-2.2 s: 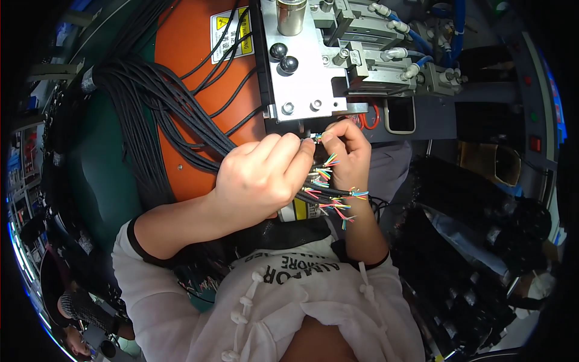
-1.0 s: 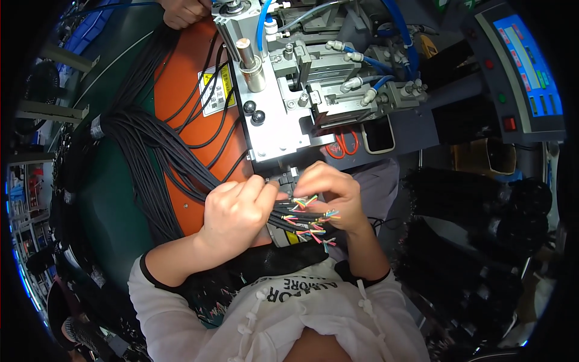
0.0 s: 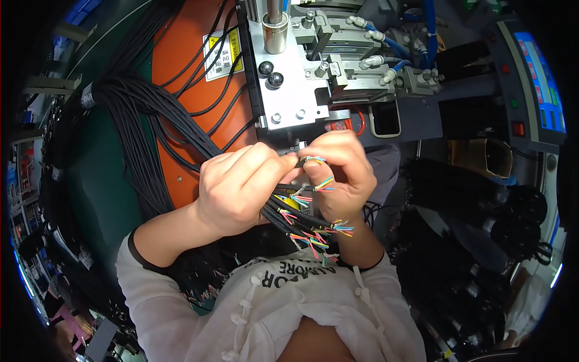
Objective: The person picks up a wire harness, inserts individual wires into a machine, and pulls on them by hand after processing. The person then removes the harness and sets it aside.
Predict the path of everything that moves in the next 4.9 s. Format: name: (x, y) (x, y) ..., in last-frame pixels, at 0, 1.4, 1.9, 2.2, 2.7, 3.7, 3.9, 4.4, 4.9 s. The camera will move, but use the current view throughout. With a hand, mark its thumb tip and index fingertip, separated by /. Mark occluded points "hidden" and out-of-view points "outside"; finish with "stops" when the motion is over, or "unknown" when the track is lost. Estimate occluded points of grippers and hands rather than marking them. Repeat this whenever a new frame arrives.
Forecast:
bundle of black cables with colored wire ends: (172, 112) (155, 108) (155, 107) (157, 105) (167, 107) (170, 108) (166, 107) (152, 109) (158, 118)
left hand: (292, 172)/(289, 157) (288, 163)/(296, 150) (288, 164)/(297, 149) (288, 164)/(302, 144) (288, 169)/(305, 149) (285, 161)/(301, 146) (284, 161)/(295, 147) (257, 166)/(259, 162) (243, 158)/(251, 155)
right hand: (297, 162)/(307, 154) (319, 143)/(322, 139) (319, 144)/(323, 140) (319, 145)/(323, 141) (317, 146)/(319, 139) (308, 142)/(312, 143) (309, 136)/(313, 141) (349, 152)/(349, 151) (443, 329)/(477, 269)

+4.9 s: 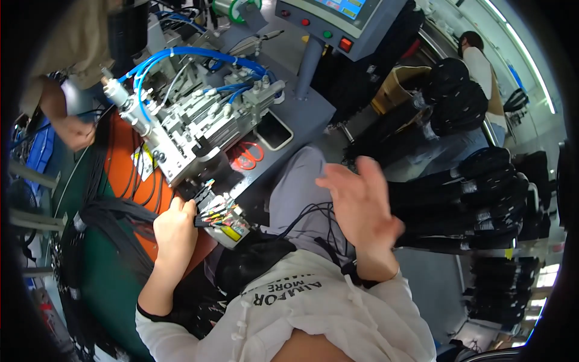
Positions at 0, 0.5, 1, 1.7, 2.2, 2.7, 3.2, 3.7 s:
left hand: (187, 216)/(190, 212) (187, 220)/(191, 209) (188, 216)/(190, 213) (188, 218)/(191, 209) (186, 215)/(188, 206) (178, 210)/(181, 200) (177, 211)/(178, 198) (180, 214)/(182, 199)
right hand: (399, 230)/(363, 156) (452, 296)/(455, 241) (431, 330)/(415, 329) outside (312, 166)/(312, 143) (294, 194)/(298, 175) stops

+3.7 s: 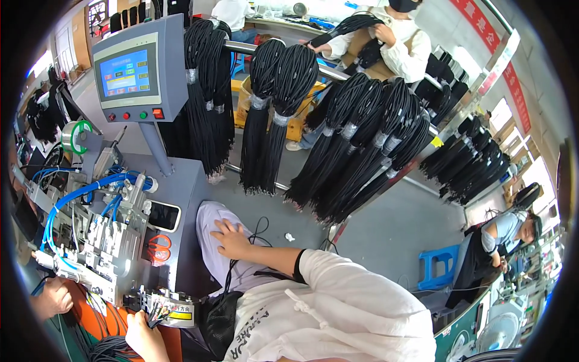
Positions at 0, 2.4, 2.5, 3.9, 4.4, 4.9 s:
left hand: (148, 327)/(140, 315) (146, 326)/(141, 315) (146, 326)/(141, 315) (153, 320)/(152, 319) (149, 324)/(147, 316) (149, 328)/(146, 321)

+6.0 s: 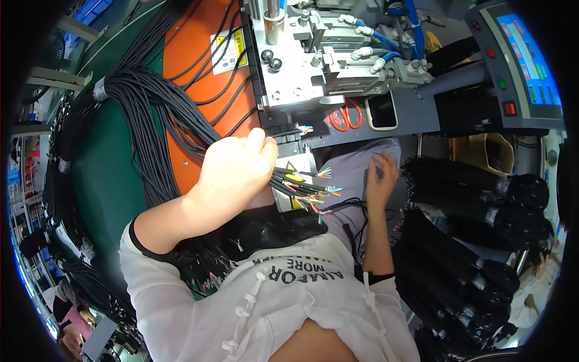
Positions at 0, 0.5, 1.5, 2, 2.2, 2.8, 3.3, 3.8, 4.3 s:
left hand: (258, 159)/(258, 154) (276, 164)/(278, 147) (281, 160)/(278, 149) (280, 163)/(297, 141) (282, 159)/(299, 138) (283, 148)/(297, 130) (280, 155)/(292, 136) (279, 148)/(297, 131) (279, 154)/(291, 132)
right hand: (369, 165)/(373, 159) (307, 183)/(303, 170) (298, 145)/(306, 136) (312, 147)/(318, 146) (313, 132)/(316, 131) (309, 132)/(312, 135) (308, 130)/(314, 133) (304, 135)/(308, 137) (307, 131)/(311, 132)

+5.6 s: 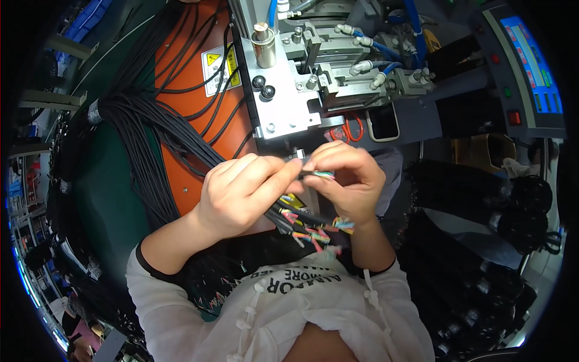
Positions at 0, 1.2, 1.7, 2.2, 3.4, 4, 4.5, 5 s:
left hand: (288, 182)/(291, 165) (280, 178)/(302, 161) (282, 174)/(295, 154) (283, 173)/(288, 157) (267, 176)/(271, 163) (279, 177)/(290, 157) (288, 178)/(287, 161) (283, 181)/(289, 164)
right hand: (303, 178)/(313, 169) (313, 154)/(321, 156) (310, 151)/(315, 153) (309, 153)/(313, 155) (330, 140)/(331, 139) (305, 184)/(311, 173) (296, 170)/(307, 159) (313, 170)/(320, 167)

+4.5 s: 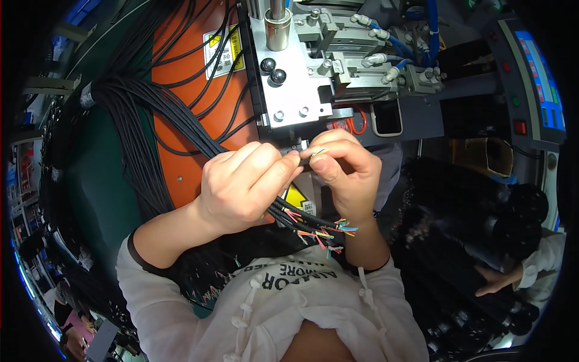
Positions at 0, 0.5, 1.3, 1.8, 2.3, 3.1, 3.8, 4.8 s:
bundle of black cables with colored wire ends: (169, 109) (172, 110) (169, 110) (171, 108) (171, 105) (162, 141) (198, 117) (170, 111)
left hand: (291, 171)/(292, 153) (286, 173)/(293, 155) (280, 163)/(303, 146) (281, 161)/(288, 148) (269, 169)/(281, 153) (279, 175)/(280, 160) (241, 153)/(250, 148) (289, 182)/(302, 160)
right hand: (300, 162)/(313, 151) (318, 163)/(325, 160) (315, 142)/(320, 145) (310, 137)/(315, 138) (311, 187)/(316, 177) (291, 172)/(297, 162) (281, 162)/(290, 152) (324, 170)/(330, 167)

